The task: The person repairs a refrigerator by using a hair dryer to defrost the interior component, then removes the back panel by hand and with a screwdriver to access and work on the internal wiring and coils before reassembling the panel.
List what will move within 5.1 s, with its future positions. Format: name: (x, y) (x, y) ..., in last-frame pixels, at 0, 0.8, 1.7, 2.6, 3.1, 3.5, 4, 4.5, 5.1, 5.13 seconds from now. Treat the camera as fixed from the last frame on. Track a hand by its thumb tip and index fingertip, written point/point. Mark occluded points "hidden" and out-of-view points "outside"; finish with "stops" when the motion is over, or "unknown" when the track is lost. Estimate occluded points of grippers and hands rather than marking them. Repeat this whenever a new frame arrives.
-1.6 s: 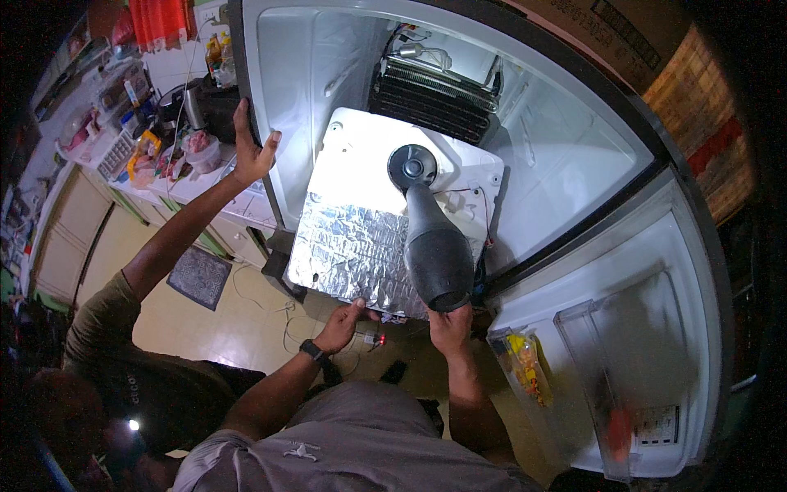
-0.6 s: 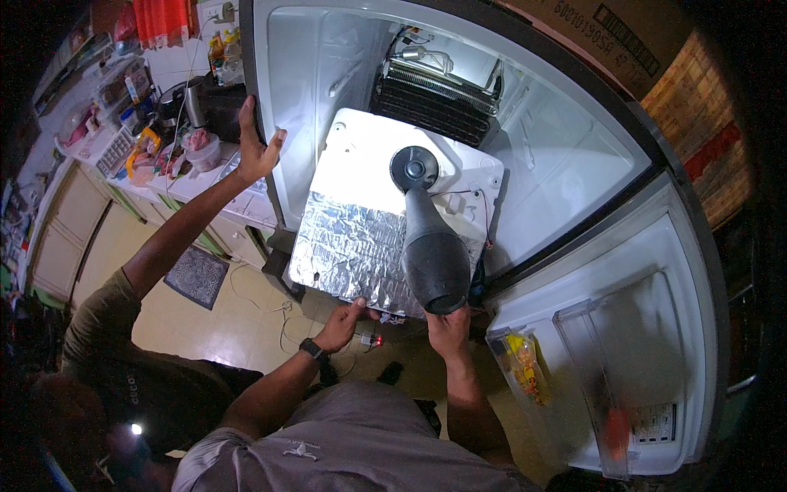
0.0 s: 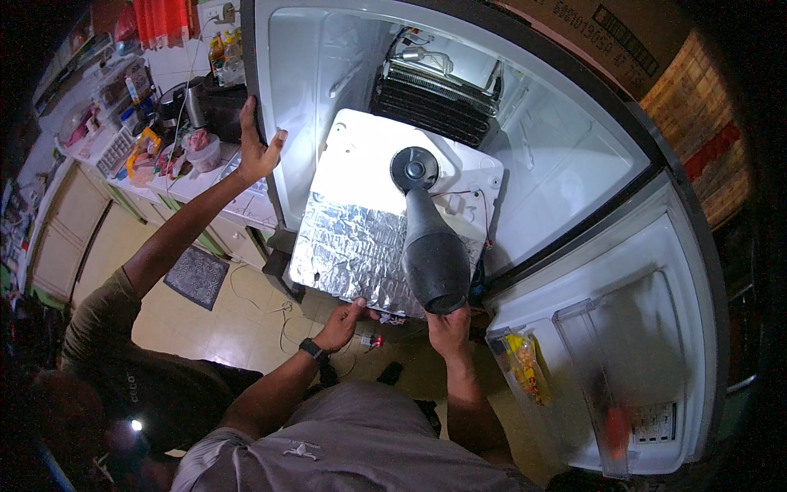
dark gray hair dryer: (434, 256) (436, 254) (433, 258) (376, 322) (385, 345) (400, 344) (273, 312) (164, 285) (151, 257) (151, 252)
left hand: (361, 301)/(374, 319) (361, 301)/(374, 319) (363, 300)/(376, 317) (362, 307)/(371, 310) (394, 354)/(394, 340) (389, 328)/(387, 312) (276, 316)/(272, 302) (191, 298)/(187, 291) (174, 285)/(166, 274) (172, 285)/(164, 275)
right hand: (424, 303)/(433, 282) (427, 301)/(432, 283) (423, 299)/(433, 280) (393, 327)/(401, 300) (384, 329)/(391, 301) (383, 318)/(390, 297) (376, 331)/(396, 297) (377, 328)/(393, 298) stops

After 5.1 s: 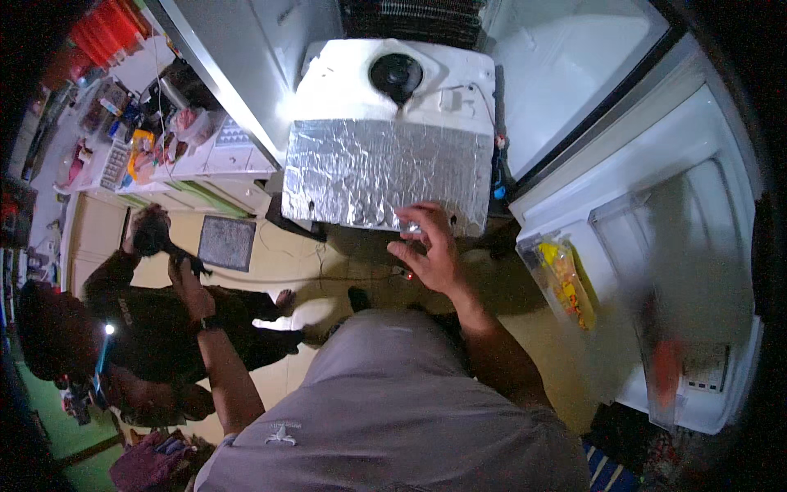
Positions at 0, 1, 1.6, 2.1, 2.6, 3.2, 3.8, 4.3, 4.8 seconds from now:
dark gray hair dryer: (151, 236) (84, 133) (84, 133) (84, 133) (84, 133) (84, 133) hidden hidden hidden
white foil-backed freezer panel with fan: (390, 129) (394, 129) (383, 127) (374, 107) (331, 75) (321, 71) (328, 64) (333, 54) (331, 57)
left hand: (187, 260)/(178, 253) (293, 168)/(303, 167) (299, 173)/(296, 164) (284, 177)/(270, 158) (287, 178)/(252, 163) (382, 150)/(325, 141) (406, 152)/(346, 140) (418, 149)/(353, 139) (429, 150)/(360, 141)
right hand: (393, 247)/(401, 214) (398, 243)/(401, 217) (396, 245)/(405, 220) (404, 231)/(414, 203) (411, 152)/(419, 141) (417, 60)/(418, 67) (411, 34)/(416, 30) (390, 0)/outside outside

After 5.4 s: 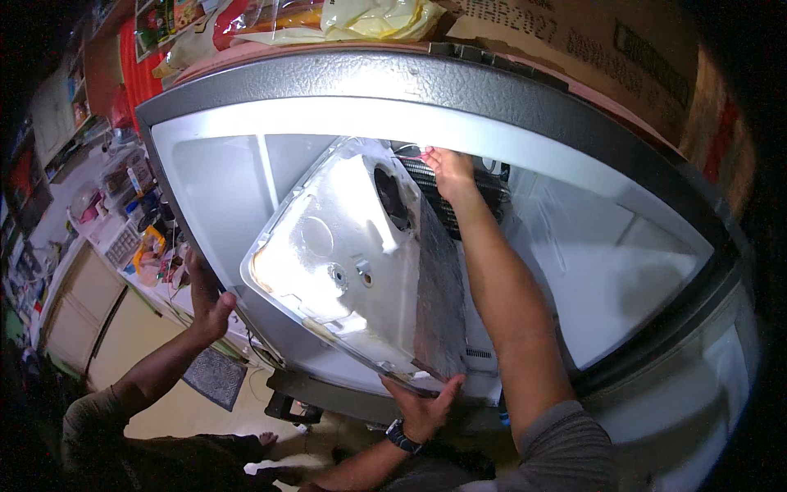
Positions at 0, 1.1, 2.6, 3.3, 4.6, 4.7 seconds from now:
left hand: (455, 379)/(392, 366) (457, 394)/(396, 369) (476, 391)/(404, 381) (480, 389)/(409, 375) (485, 388)/(415, 369) (486, 389)/(417, 368)
right hand: (433, 137)/(434, 135) (423, 140)/(424, 133) (410, 100)/(417, 99) (415, 118)/(417, 116) (408, 107)/(422, 104) (407, 107)/(420, 105)

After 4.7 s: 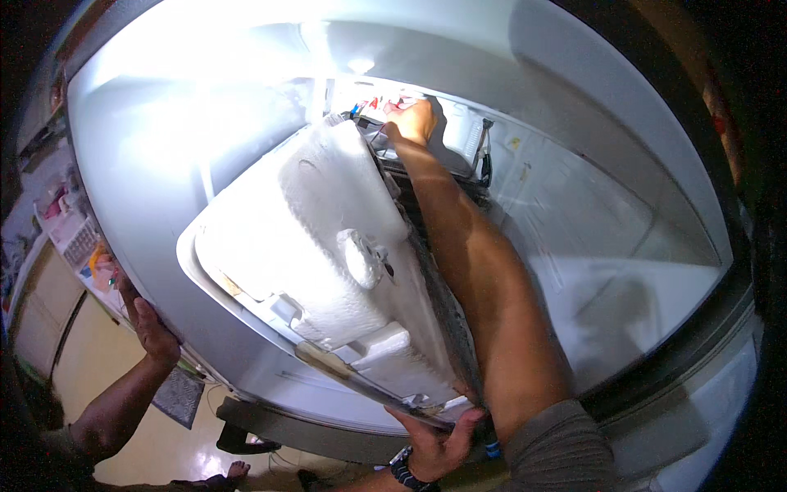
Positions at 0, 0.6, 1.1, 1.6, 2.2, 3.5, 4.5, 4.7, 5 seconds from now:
white foil-backed freezer panel with fan: (334, 271) (366, 252) (414, 230) (401, 241) (500, 237) (383, 272) (363, 213) (363, 210) (367, 206)
left hand: (470, 418)/(391, 398) (476, 404)/(419, 383) (447, 368)/(414, 343) (437, 363)/(385, 319) (493, 236)/(491, 135) (313, 274)/(233, 112) (283, 218)/(170, 60) (269, 216)/(173, 68) (277, 214)/(183, 59)
right hand: (384, 103)/(399, 102) (389, 107)/(402, 92) (401, 140)/(413, 125) (381, 192)/(392, 175) (354, 179)/(366, 165) (389, 102)/(398, 103) (375, 90)/(391, 89) (378, 88)/(396, 91) (383, 83)/(402, 91)

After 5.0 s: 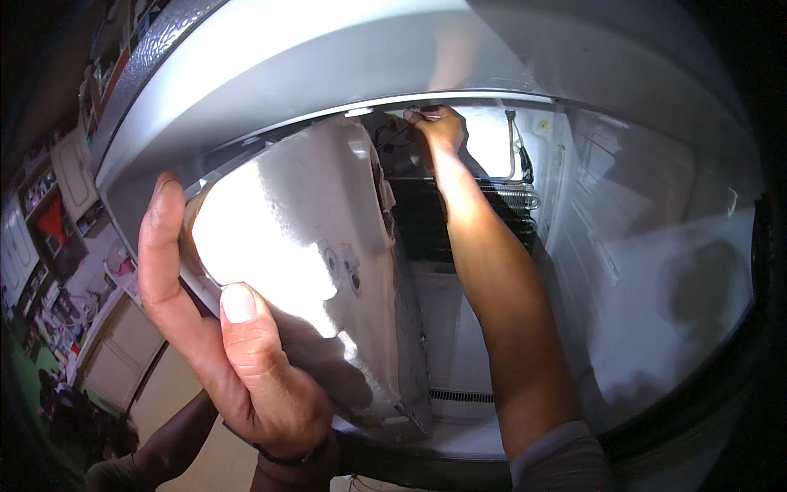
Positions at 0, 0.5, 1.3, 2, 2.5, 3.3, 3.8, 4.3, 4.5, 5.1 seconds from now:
white foil-backed freezer panel with fan: (320, 271) (369, 278) (470, 289) (470, 251) (466, 256) (465, 251) (459, 252) (465, 226) (453, 218) (456, 237)
left hand: (229, 296)/(152, 196) (315, 288)/(226, 172) (438, 274)/(369, 176) (393, 248)/(372, 245) (392, 214)/(401, 223) (389, 210)/(393, 215) (386, 208)/(391, 219) (397, 206)/(399, 211) (387, 209)/(389, 212) (384, 211)/(389, 219)
right hand: (405, 113)/(427, 115) (411, 121)/(419, 120) (475, 395)/(526, 345) (552, 331)/(576, 289) (552, 309)/(573, 282) (520, 285)/(567, 260) (514, 269)/(558, 243) (525, 262)/(571, 242) (508, 260)/(558, 231) (475, 268)/(505, 262)

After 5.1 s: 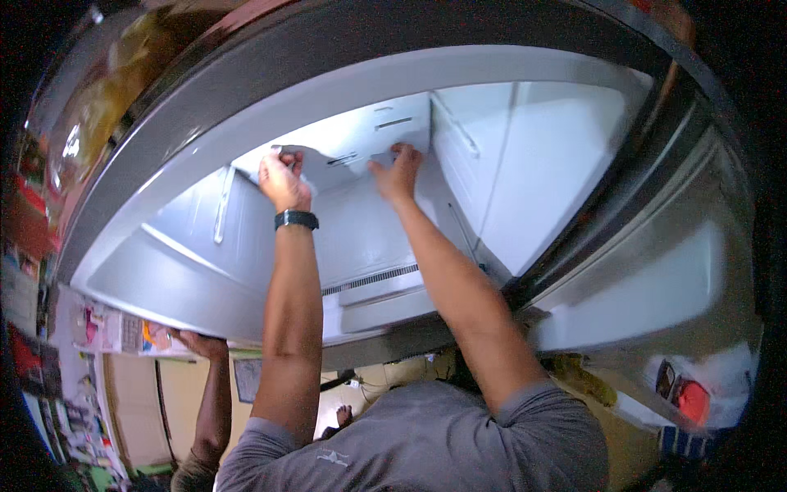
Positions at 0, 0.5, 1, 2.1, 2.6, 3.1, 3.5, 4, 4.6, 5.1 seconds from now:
white foil-backed freezer panel with fan: (342, 145) (339, 138) (343, 150) (346, 145) (327, 112) (323, 114) (321, 109) (323, 109) (332, 101) (328, 101)
left hand: (273, 151)/(279, 155) (274, 147)/(277, 151) (278, 141)/(282, 142) (331, 168)/(289, 178) (334, 170)/(293, 168) (330, 174)/(291, 171) (334, 175)/(293, 168) (334, 178)/(293, 168) (342, 175)/(302, 160) (330, 182)/(291, 168)
right hand: (370, 163)/(395, 149) (375, 160)/(402, 148) (367, 171)/(406, 152) (368, 166)/(394, 146) (376, 111)/(398, 64) (363, 75)/(380, 23) (360, 82)/(363, 33) (239, 107)/(225, 83) (240, 109)/(217, 88) (317, 99)/(306, 59)

